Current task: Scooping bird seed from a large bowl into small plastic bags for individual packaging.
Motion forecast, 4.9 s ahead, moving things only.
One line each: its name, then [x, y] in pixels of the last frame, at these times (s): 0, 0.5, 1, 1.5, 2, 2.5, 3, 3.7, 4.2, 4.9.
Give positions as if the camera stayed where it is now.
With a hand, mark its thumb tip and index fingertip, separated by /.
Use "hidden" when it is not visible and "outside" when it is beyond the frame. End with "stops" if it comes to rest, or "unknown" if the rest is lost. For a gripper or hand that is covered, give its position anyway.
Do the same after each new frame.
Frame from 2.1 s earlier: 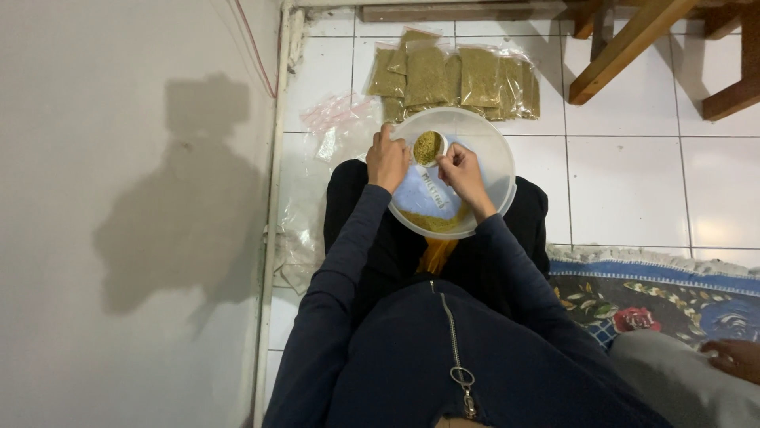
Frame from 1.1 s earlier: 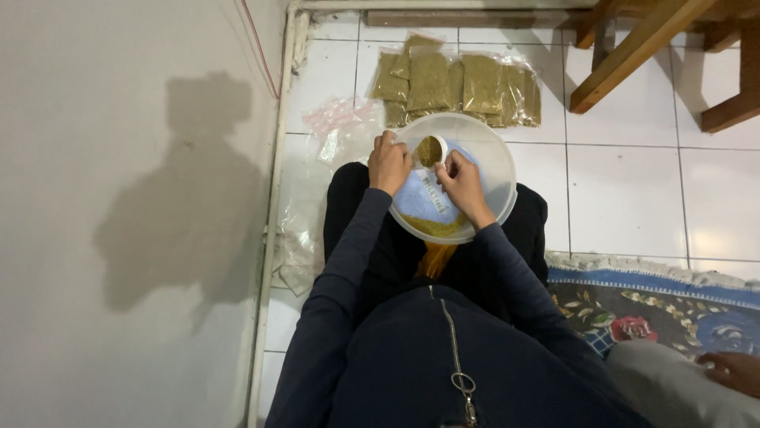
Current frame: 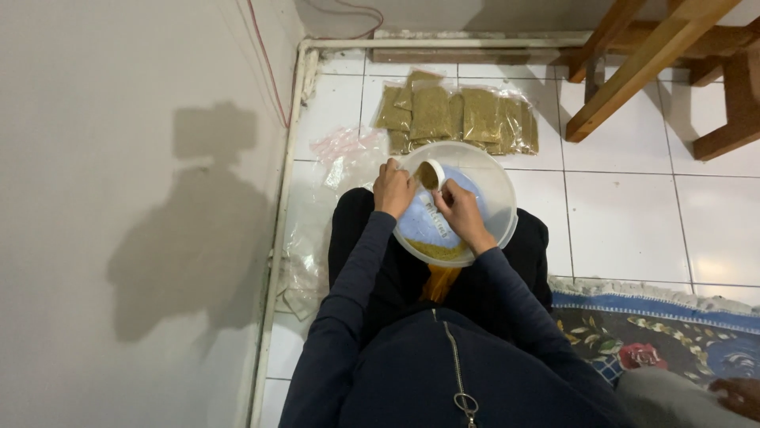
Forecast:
small white scoop: [430, 175] [429, 173] [429, 172] [434, 167] [428, 173] [429, 177] [430, 175] [427, 177] [429, 177] [455, 165]
right hand: [433, 193]/[443, 199] [433, 193]/[443, 196] [434, 190]/[443, 193] [436, 187]/[443, 193] [431, 191]/[440, 194] [433, 194]/[442, 197] [434, 194]/[443, 195] [436, 193]/[443, 186] [444, 190]/[449, 185] [462, 185]/[470, 181]

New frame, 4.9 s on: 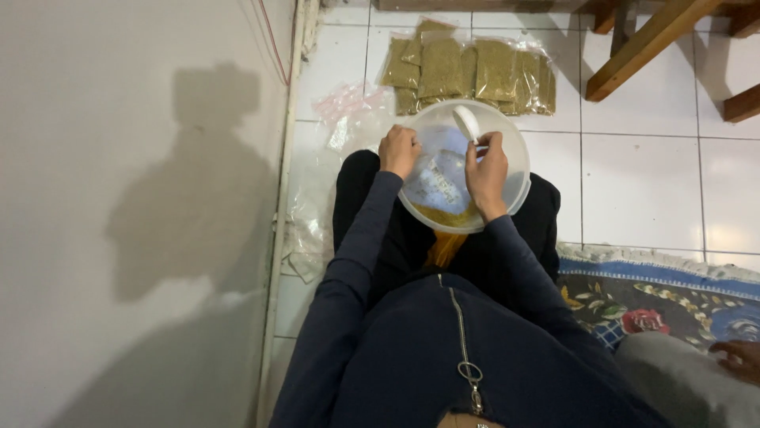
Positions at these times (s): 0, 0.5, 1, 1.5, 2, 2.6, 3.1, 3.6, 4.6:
large translucent plastic bowl: [463, 166] [459, 160] [458, 169] [465, 173] [467, 175] [466, 167] [460, 146] [467, 156] [471, 155]
small white scoop: [465, 122] [486, 116] [470, 144] hidden hidden [418, 177] [447, 161] [467, 109] [475, 112]
small clear plastic bag: [430, 158] [435, 139] [424, 160] [448, 156] [441, 155] [442, 146] [425, 133] [431, 145] [445, 149]
left hand: [415, 145]/[410, 151] [426, 127]/[420, 126] [423, 138]/[414, 141] [441, 137]/[436, 140] [442, 136]/[435, 136] [437, 126]/[433, 126] [418, 114]/[416, 117] [424, 128]/[422, 133] [426, 146]/[432, 146]
right hand: [472, 145]/[481, 140] [496, 139]/[505, 135] [482, 167]/[487, 162] [460, 174]/[458, 171] [423, 184]/[429, 181] [414, 184]/[419, 177] [465, 165]/[466, 164] [483, 120]/[487, 121] [489, 121]/[494, 122]

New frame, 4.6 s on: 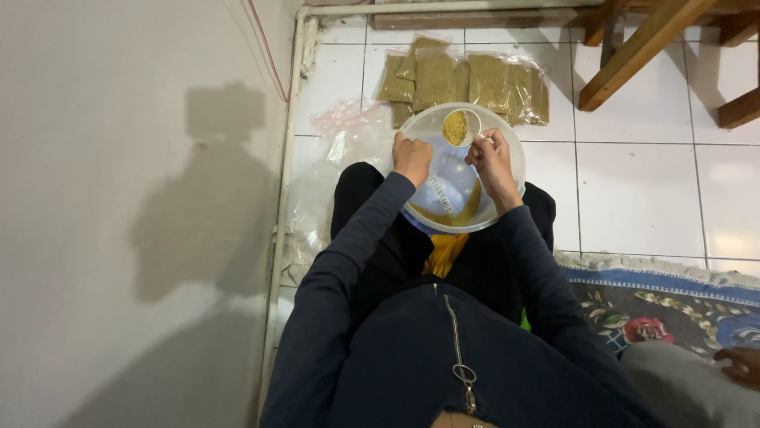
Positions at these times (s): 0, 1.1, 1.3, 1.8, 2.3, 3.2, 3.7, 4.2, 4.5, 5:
left hand: [417, 160]/[423, 160] [426, 134]/[424, 135] stops
right hand: [475, 136]/[479, 137] [460, 142]/[467, 146] stops

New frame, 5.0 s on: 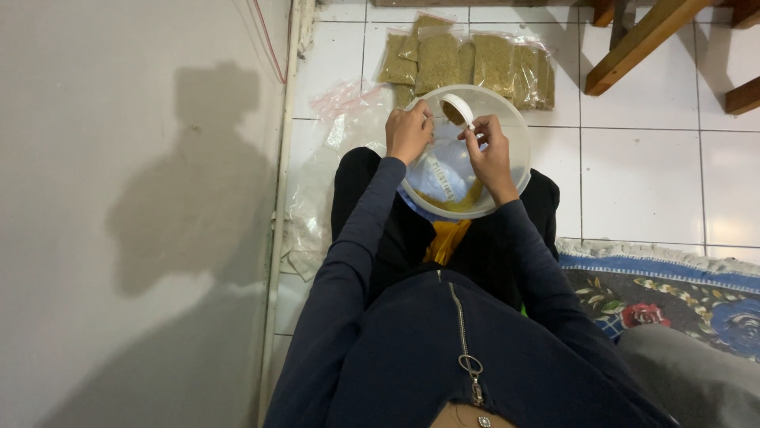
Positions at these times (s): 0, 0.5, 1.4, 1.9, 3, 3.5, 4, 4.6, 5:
large translucent plastic bowl: [464, 152] [465, 152] [466, 151] [466, 153] [464, 159] [456, 156] [458, 149] [455, 155] [447, 145]
small white scoop: [456, 109] [458, 110] [455, 114] [452, 119] [483, 114] [448, 151] [431, 158] [412, 167] [398, 173]
small clear plastic bag: [439, 136] [440, 135] [441, 135] [440, 135] [426, 145] [416, 140] [417, 138] [416, 144] [411, 136]
left hand: [431, 119]/[430, 118] [429, 119]/[429, 118] [431, 119]/[429, 118] [428, 119]/[430, 116] [408, 134]/[415, 128] [398, 131]/[414, 110] [402, 120]/[418, 106] [394, 124]/[419, 112] [386, 120]/[404, 109]
right hand: [466, 128]/[472, 124] [466, 129]/[473, 125] [468, 132]/[473, 127] [468, 133]/[471, 129] [489, 132]/[497, 127] [464, 154]/[468, 147] [466, 144]/[463, 143] [406, 173]/[415, 173] [413, 174]/[416, 171]

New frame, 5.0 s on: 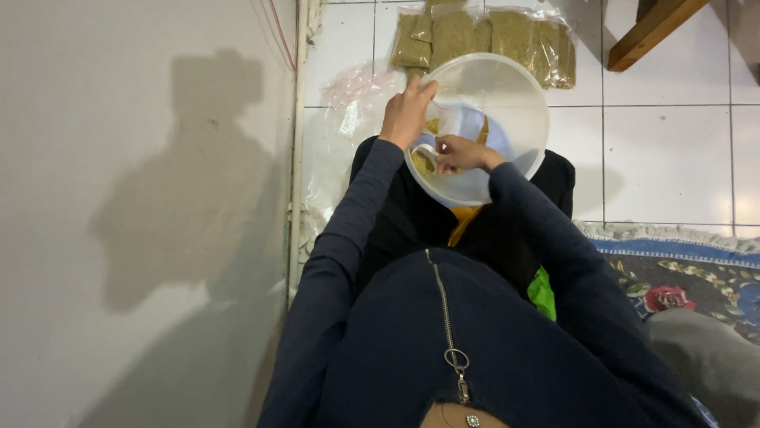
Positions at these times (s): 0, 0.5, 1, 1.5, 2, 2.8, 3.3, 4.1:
small white scoop: [424, 159] [453, 126] [459, 106] [460, 111] [457, 113] stops
left hand: [412, 105]/[431, 93] [428, 112]/[427, 113] [429, 122]/[424, 123] stops
right hand: [439, 160]/[442, 157] [475, 130]/[471, 127] [477, 117]/[480, 114] [476, 124]/[480, 121] [472, 125]/[475, 123] stops

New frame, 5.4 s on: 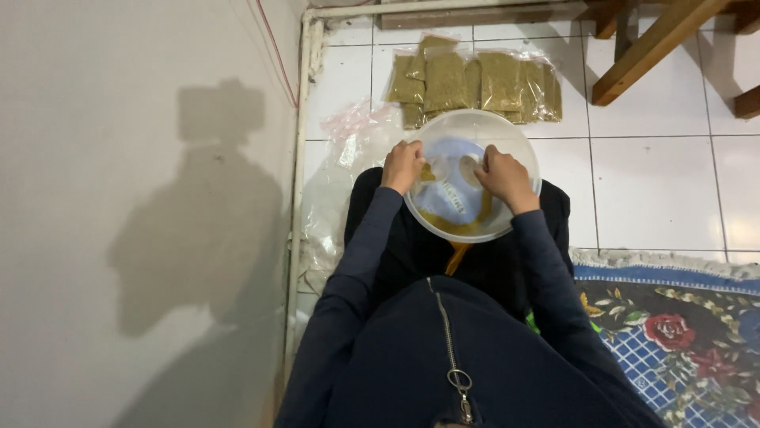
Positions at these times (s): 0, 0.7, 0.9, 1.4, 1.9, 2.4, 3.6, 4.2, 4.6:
large translucent plastic bowl: [473, 176] [481, 167] [479, 174] [491, 189] [490, 185] [470, 188] [476, 179] stops
small white scoop: [470, 170] [475, 177] [467, 174] [460, 182] [452, 191] [442, 202] [443, 159] stops
small clear plastic bag: [432, 170] [444, 153] [443, 163] [460, 179] [449, 178] [427, 177] [434, 182] stops
left hand: [422, 160]/[417, 162] [434, 138]/[434, 136] [434, 151]/[439, 138] [447, 168]/[457, 155] [439, 165]/[448, 154] [421, 163]/[418, 163] [418, 168]/[416, 159] [418, 163]/[415, 164] [419, 161]/[416, 162]
right hand: [478, 170]/[488, 167] [480, 177]/[488, 165] [473, 177]/[480, 166] [475, 179]/[477, 174] [446, 208]/[450, 199] [464, 199]/[462, 197] [461, 164]/[462, 165] [457, 170]/[462, 166] [453, 172]/[460, 167]

